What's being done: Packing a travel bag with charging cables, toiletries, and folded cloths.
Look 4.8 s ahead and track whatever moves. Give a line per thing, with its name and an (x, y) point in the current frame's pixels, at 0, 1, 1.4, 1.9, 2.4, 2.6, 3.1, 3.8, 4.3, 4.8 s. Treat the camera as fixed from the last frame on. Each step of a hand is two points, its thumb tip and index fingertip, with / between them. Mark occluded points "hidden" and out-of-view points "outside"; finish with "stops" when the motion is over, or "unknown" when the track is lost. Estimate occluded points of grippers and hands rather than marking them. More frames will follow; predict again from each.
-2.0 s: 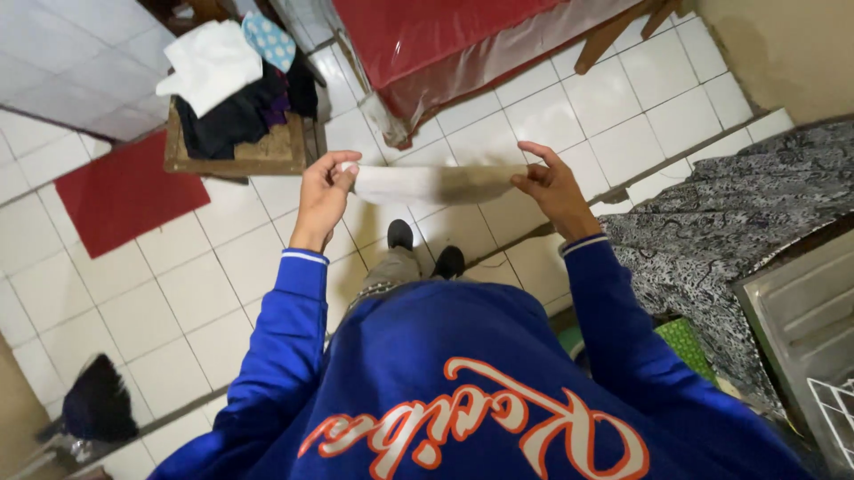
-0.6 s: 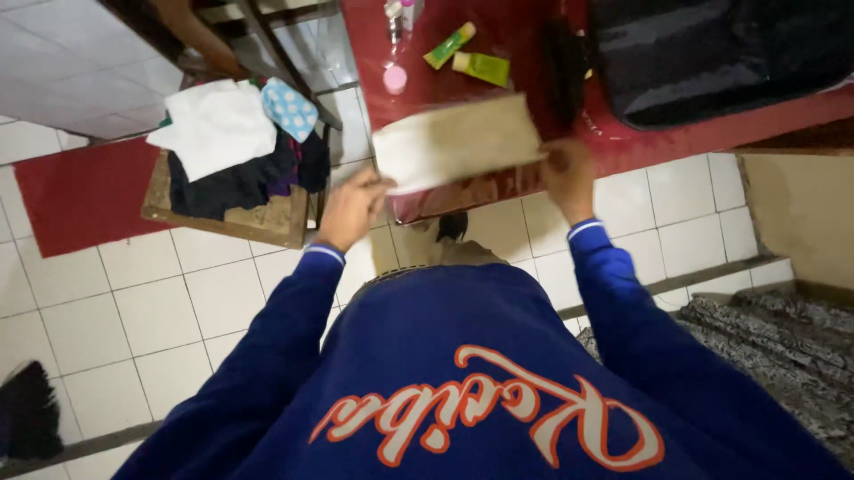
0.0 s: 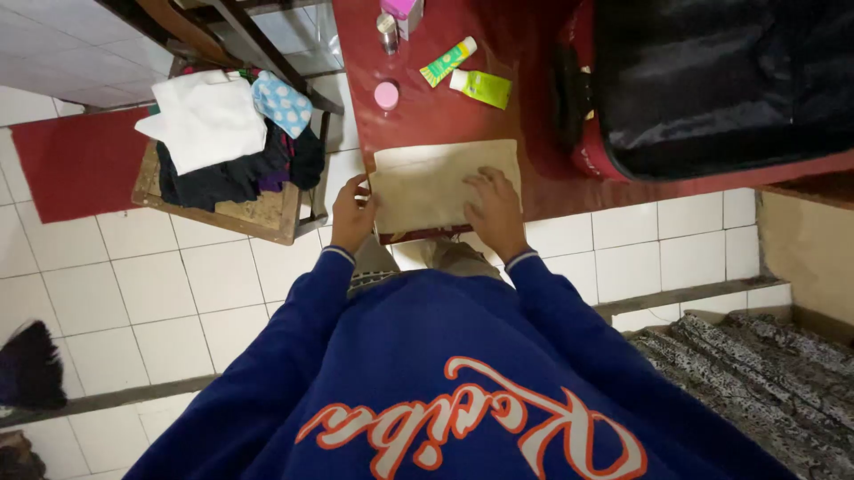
cream cloth: (444, 185) (444, 182) (445, 179) (450, 177) (453, 172) (453, 175) (451, 179) (431, 178) (416, 175) (419, 188)
left hand: (376, 197)/(366, 176) (376, 168)/(370, 163) (392, 178)/(393, 159) (392, 172)/(392, 168) (394, 152)/(378, 140) (399, 187)/(373, 165) (394, 203)/(373, 167) (386, 201)/(380, 177) (381, 189)/(387, 183) (406, 211)/(395, 183)
right hand: (469, 205)/(470, 180) (509, 167)/(510, 151) (499, 167)/(500, 144) (516, 163)/(517, 153) (514, 145)/(535, 123) (516, 172)/(540, 154) (499, 191)/(514, 181) (471, 175)/(485, 178) (386, 203)/(393, 185) (431, 209)/(446, 214)

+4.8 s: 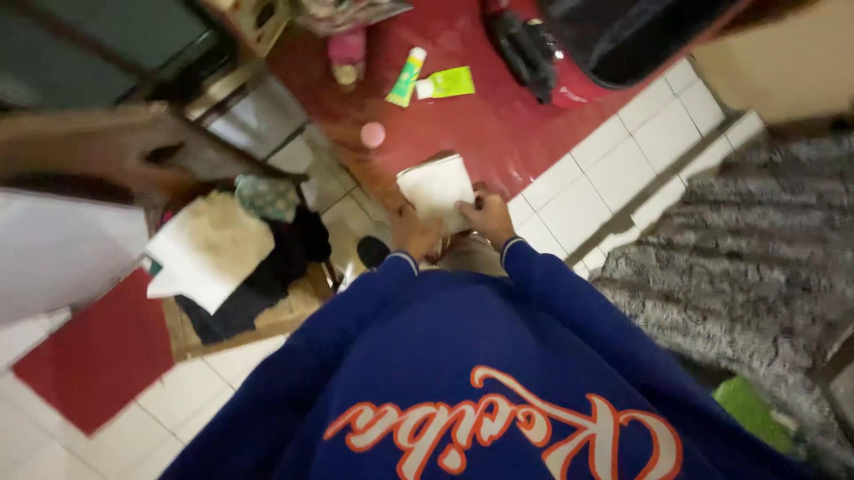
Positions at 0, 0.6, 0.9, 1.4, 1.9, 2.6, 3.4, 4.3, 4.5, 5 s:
cream cloth: (438, 191) (482, 190) (523, 188) (614, 161) (670, 102) (649, 16) outside outside outside outside
left hand: (440, 215)/(414, 199) (468, 197)/(474, 200) (534, 191)/(528, 181) (716, 149)/(725, 120) (781, 47)/(770, 10) outside outside outside outside outside
right hand: (458, 202)/(472, 200) (512, 193)/(509, 189) (593, 191)/(587, 184) (713, 166)/(696, 143) (791, 77)/(767, 60) outside outside outside outside outside

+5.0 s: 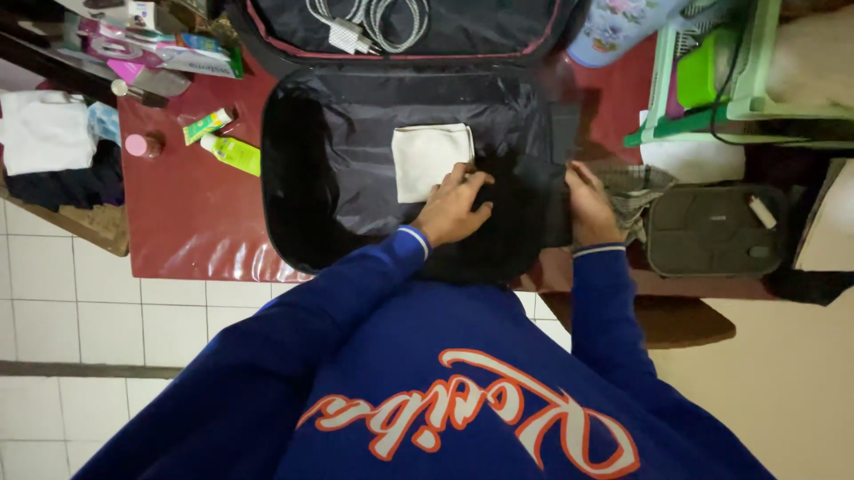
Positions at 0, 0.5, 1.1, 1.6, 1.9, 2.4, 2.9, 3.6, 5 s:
cream cloth: (432, 161) (431, 164) (426, 165) (426, 165) (426, 165) (426, 165) (426, 165) (426, 165) (463, 133)
left hand: (489, 208)/(490, 180) (444, 209)/(444, 183) (243, 198)/(244, 188) (244, 192)/(243, 170) (244, 192)/(244, 172) (232, 187)/(233, 166) (218, 184)/(228, 187) (184, 179)/(177, 162) (442, 140)/(423, 116)
right hand: (563, 167)/(555, 160) (607, 168)/(604, 164) (326, 208)/(332, 168) (315, 199)/(330, 172) (326, 199)/(332, 186) (226, 151)/(217, 152) (208, 198)/(220, 171) (244, 187)/(248, 182) (465, 153)/(473, 113)

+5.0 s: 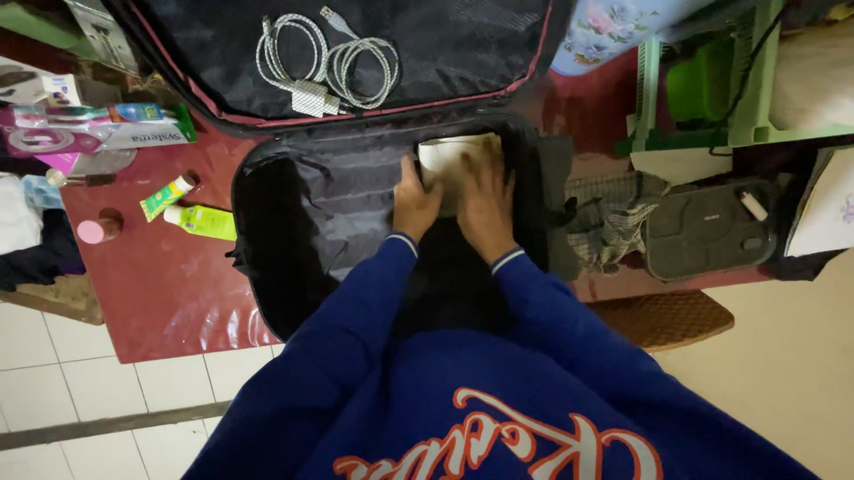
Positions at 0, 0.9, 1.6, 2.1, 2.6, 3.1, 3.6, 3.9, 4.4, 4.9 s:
cream cloth: (459, 165) (470, 177) (463, 197) stops
left hand: (439, 179)/(415, 154) (425, 219)/(399, 200) (339, 372)/(313, 355) outside outside outside outside outside outside outside
right hand: (466, 191)/(470, 151) (431, 210)/(442, 168) (355, 338)/(348, 295) (225, 465)/(198, 438) outside/(122, 471) (56, 473)/(12, 447) outside outside outside outside

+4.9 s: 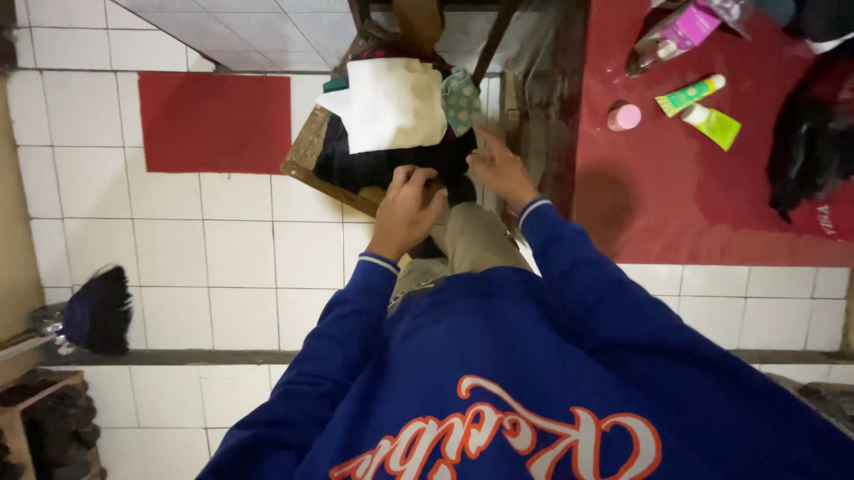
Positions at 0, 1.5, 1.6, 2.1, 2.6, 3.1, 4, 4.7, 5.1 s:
light blue polka-dot cloth: (460, 100) (455, 83) (457, 76) (464, 126) (481, 203) (516, 245) (593, 401) outside outside
left hand: (442, 194)/(432, 174) (428, 130)/(413, 121) (433, 125)/(417, 112) (446, 127)/(451, 106) (438, 183)/(451, 173) (455, 205)/(461, 202) (638, 331)/(628, 339) (681, 462)/(670, 464) outside
right hand: (470, 160)/(478, 127) (466, 96)/(467, 88) (465, 93)/(468, 85) (455, 124)/(461, 112) (515, 215)/(514, 222) (581, 283)/(570, 296) (658, 473)/(666, 465) outside outside

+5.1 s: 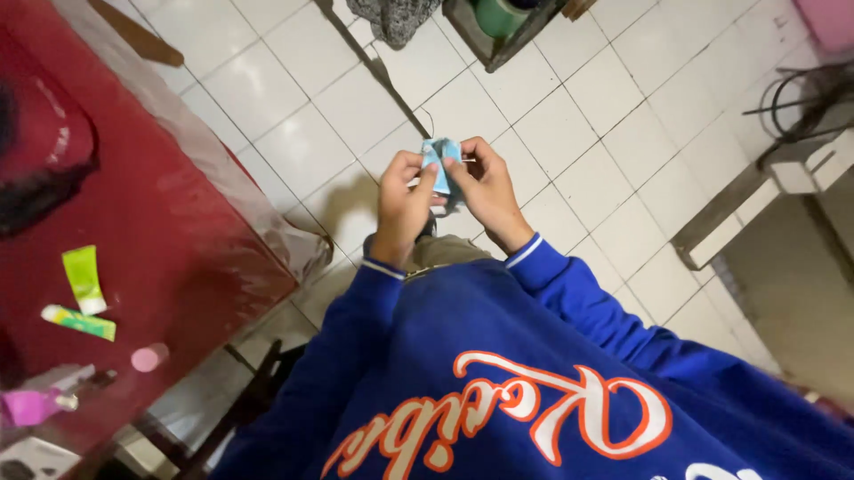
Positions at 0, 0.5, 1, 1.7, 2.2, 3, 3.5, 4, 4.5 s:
light blue polka-dot cloth: (442, 164) (446, 190) (503, 232) (637, 226) (736, 236) (803, 205) outside outside outside
left hand: (434, 163)/(431, 164) (446, 194)/(449, 196) (496, 241)/(493, 217) (620, 239)/(610, 222) (728, 234)/(716, 224) (838, 189)/(818, 190) outside outside outside
right hand: (451, 161)/(455, 158) (463, 206)/(461, 192) (520, 217)/(515, 212) (662, 224)/(653, 218) (768, 238)/(753, 230) (850, 204)/(826, 210) outside outside outside

